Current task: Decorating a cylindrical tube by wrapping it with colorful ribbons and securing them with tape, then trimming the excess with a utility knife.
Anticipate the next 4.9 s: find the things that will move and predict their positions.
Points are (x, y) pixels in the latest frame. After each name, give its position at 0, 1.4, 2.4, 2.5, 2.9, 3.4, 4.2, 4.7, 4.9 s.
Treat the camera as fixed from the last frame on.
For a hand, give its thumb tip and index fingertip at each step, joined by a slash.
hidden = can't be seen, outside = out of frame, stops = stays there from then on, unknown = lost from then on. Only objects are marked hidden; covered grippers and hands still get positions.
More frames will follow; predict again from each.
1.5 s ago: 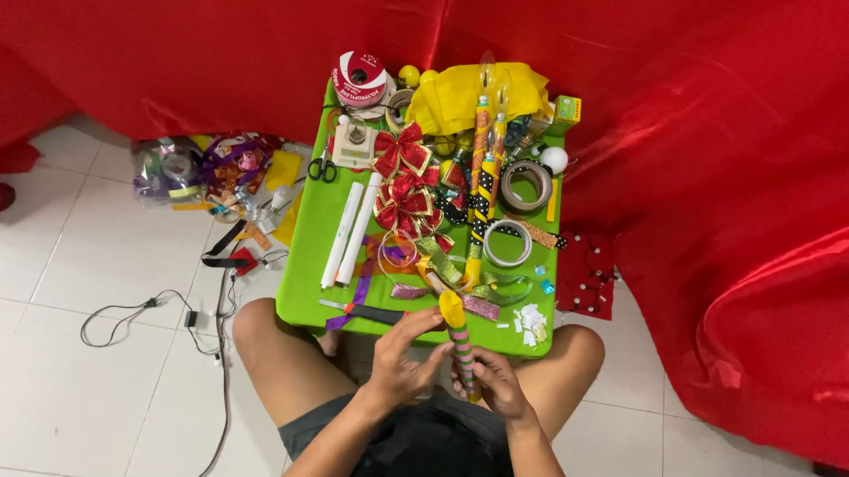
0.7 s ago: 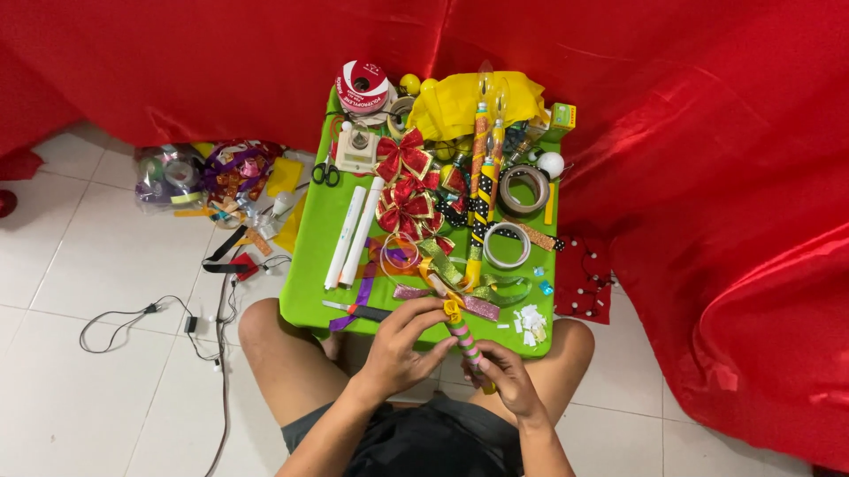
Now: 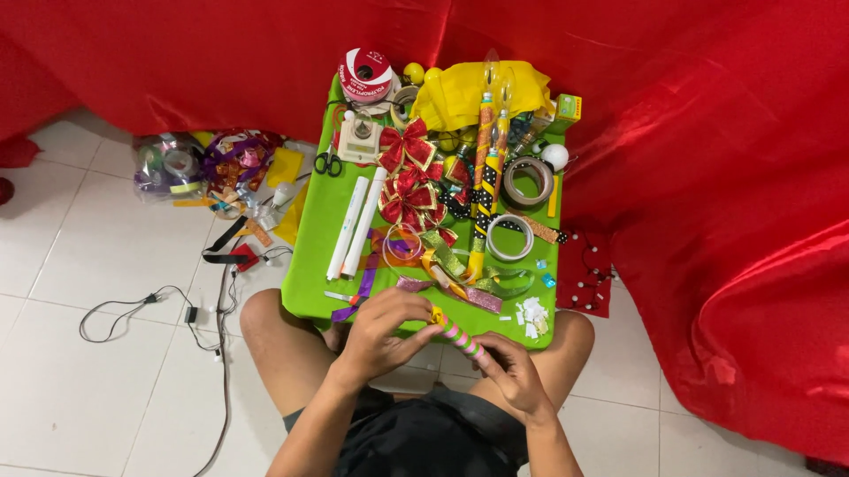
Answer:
yellow tube with pink and green stripes: (466, 343) (461, 349) (455, 355) (455, 355) (455, 353) (464, 293) (474, 287) stops
left hand: (441, 329)/(428, 319) (431, 345)/(432, 327) (415, 351)/(418, 336) (420, 358)/(422, 339) (419, 346)/(426, 338) (441, 315)/(438, 284) (450, 322)/(451, 294) (456, 331)/(449, 298) (454, 332)/(449, 298)
right hand: (477, 357)/(466, 348) (475, 364)/(463, 354) (473, 369)/(461, 363) (473, 371)/(460, 363) (473, 368)/(461, 357) (466, 313)/(464, 293) (470, 307)/(469, 288) stops

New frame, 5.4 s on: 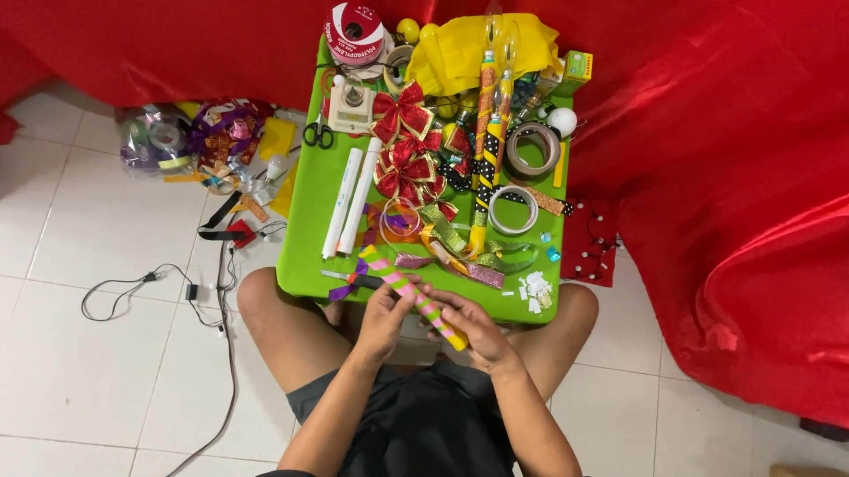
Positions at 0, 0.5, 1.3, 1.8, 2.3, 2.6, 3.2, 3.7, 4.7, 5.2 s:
yellow tube with pink and green stripes: (413, 297) (395, 291) (405, 296) (402, 296) (409, 297) (418, 294) (415, 299) (413, 300) (416, 299) (384, 279)
left hand: (414, 295)/(418, 278) (398, 290)/(395, 278) (409, 294)/(407, 281) (408, 294)/(406, 281) (417, 299)/(417, 280) (421, 304)/(420, 272) (402, 290)/(397, 267) (402, 293)/(396, 268) (419, 309)/(413, 271) (398, 294)/(396, 264)
right hand: (443, 311)/(426, 292) (426, 321)/(430, 297) (447, 319)/(436, 311) (446, 319)/(434, 311) (449, 326)/(435, 318) (453, 324)/(437, 317) (455, 324)/(435, 320) (453, 326)/(434, 322) (455, 327)/(437, 321) (455, 318)/(443, 299)

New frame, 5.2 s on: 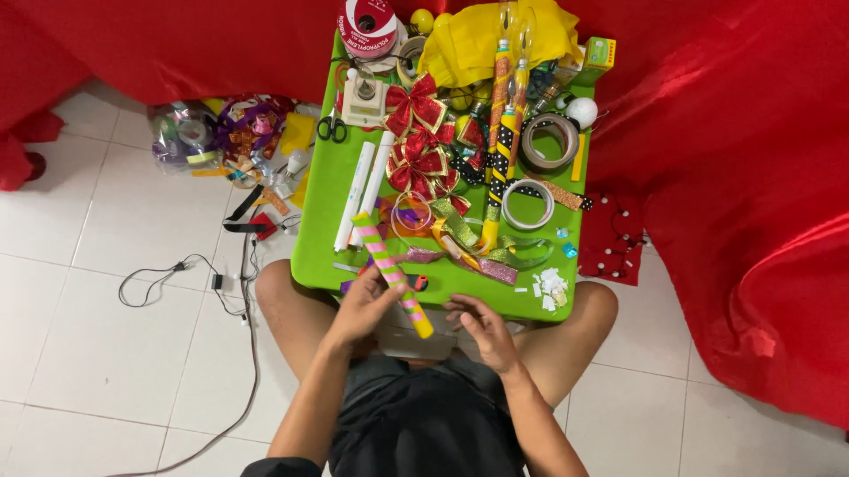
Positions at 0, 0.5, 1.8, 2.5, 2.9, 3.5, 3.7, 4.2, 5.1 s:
yellow tube with pink and green stripes: (393, 274) (322, 204) (340, 196) (352, 196) (350, 194) (367, 254) (396, 271) (397, 290) (408, 296)
left hand: (406, 290)/(406, 260) (326, 216)/(317, 194) (332, 235)/(324, 221) (340, 229)/(328, 210) (345, 220)/(336, 209) (374, 279)/(373, 260) (403, 290)/(400, 273) (415, 307)/(411, 284) (428, 314)/(427, 291)
right hand: (463, 315)/(453, 296) (473, 295)/(471, 287) (479, 293)/(474, 290) (480, 294)/(475, 292) (481, 294)/(475, 292) (450, 309)/(453, 287) (452, 315)/(444, 290) (444, 327)/(443, 309) (454, 330)/(449, 313)

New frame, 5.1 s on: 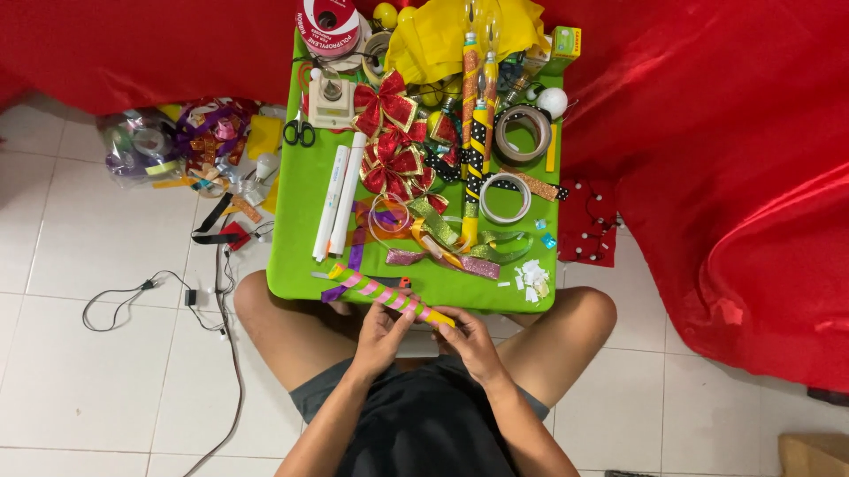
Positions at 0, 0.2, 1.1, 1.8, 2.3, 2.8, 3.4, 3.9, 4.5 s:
yellow tube with pink and green stripes: (391, 298) (380, 295) (340, 304) (345, 302) (351, 277) (335, 294) (335, 292) (325, 297) (335, 299)
green glitter ribbon: (443, 229) (443, 229) (421, 208) (440, 214) (431, 237) (446, 233) (525, 196) (641, 168) (584, 159)
left hand: (413, 315)/(410, 291) (400, 309)/(397, 288) (362, 315)/(356, 293) (365, 314)/(363, 294) (369, 291)/(368, 273) (352, 304)/(351, 286) (352, 302)/(351, 286) (342, 309)/(342, 288) (353, 310)/(351, 291)
right hand: (441, 328)/(434, 310) (449, 316)/(441, 301) (432, 212)/(429, 191) (452, 209)/(445, 194) (439, 235)/(434, 219) (457, 215)/(451, 198) (558, 209)/(571, 205) (700, 163)/(724, 146) (651, 139)/(685, 124)

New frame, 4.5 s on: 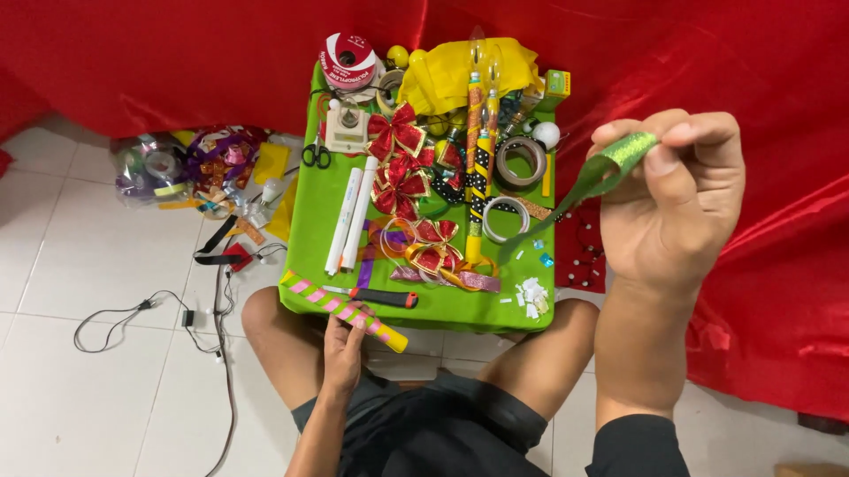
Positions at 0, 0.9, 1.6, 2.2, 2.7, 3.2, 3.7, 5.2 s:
yellow tube with pink and green stripes: (344, 311) (339, 313) (339, 312) (341, 314) (333, 314) (336, 312) (333, 312) (361, 306)
green glitter ribbon: (604, 166) (618, 33) (574, 49) (447, 164) (410, 178) (402, 217) (410, 216) (414, 216)
left hand: (361, 323)/(359, 305) (356, 322)/(355, 304) (356, 323)/(355, 305) (359, 324)/(356, 305) (351, 324)/(349, 306) (354, 322)/(351, 303) (351, 322)/(348, 303) (379, 318)/(377, 301)
right hand: (653, 154)/(681, 141) (654, 33)/(682, 8) (637, 23)/(665, 0) (453, 150)/(450, 133) (424, 165)/(415, 157) (447, 210)/(437, 211) (465, 220)/(457, 212) (440, 304)/(435, 287)

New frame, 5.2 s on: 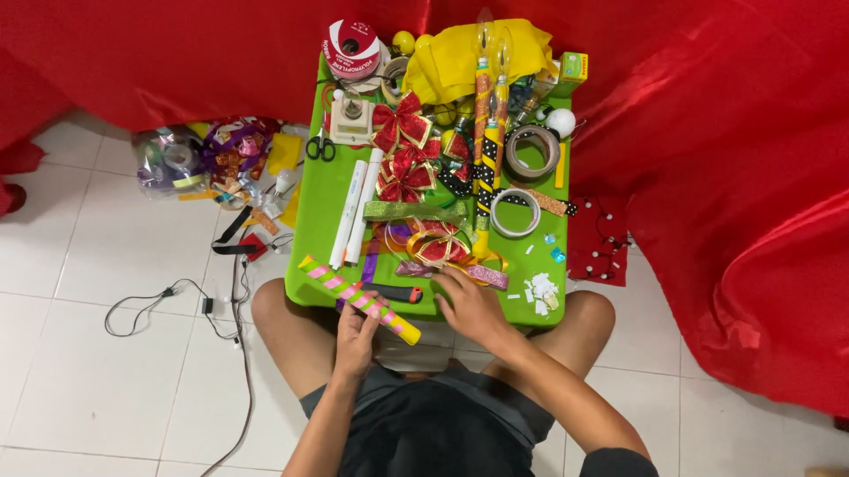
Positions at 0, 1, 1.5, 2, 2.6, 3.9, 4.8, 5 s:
yellow tube with pink and green stripes: (359, 301) (353, 303) (353, 305) (351, 305) (347, 309) (348, 308) (347, 309) (342, 312)
red bow with gold trim: (442, 242) (442, 242) (442, 242) (434, 239) (442, 235) (448, 260) (443, 197) (432, 186)
left hand: (378, 312)/(376, 295) (371, 315)/(370, 300) (372, 317)/(369, 301) (370, 317)/(367, 302) (364, 320)/(362, 304) stops
right hand: (440, 298)/(436, 280) (452, 275)/(447, 268) (442, 273)/(433, 263) (454, 247)/(452, 236) (454, 238)/(461, 225) (468, 255)/(468, 247) (460, 206)/(454, 201) (458, 193)/(452, 182)

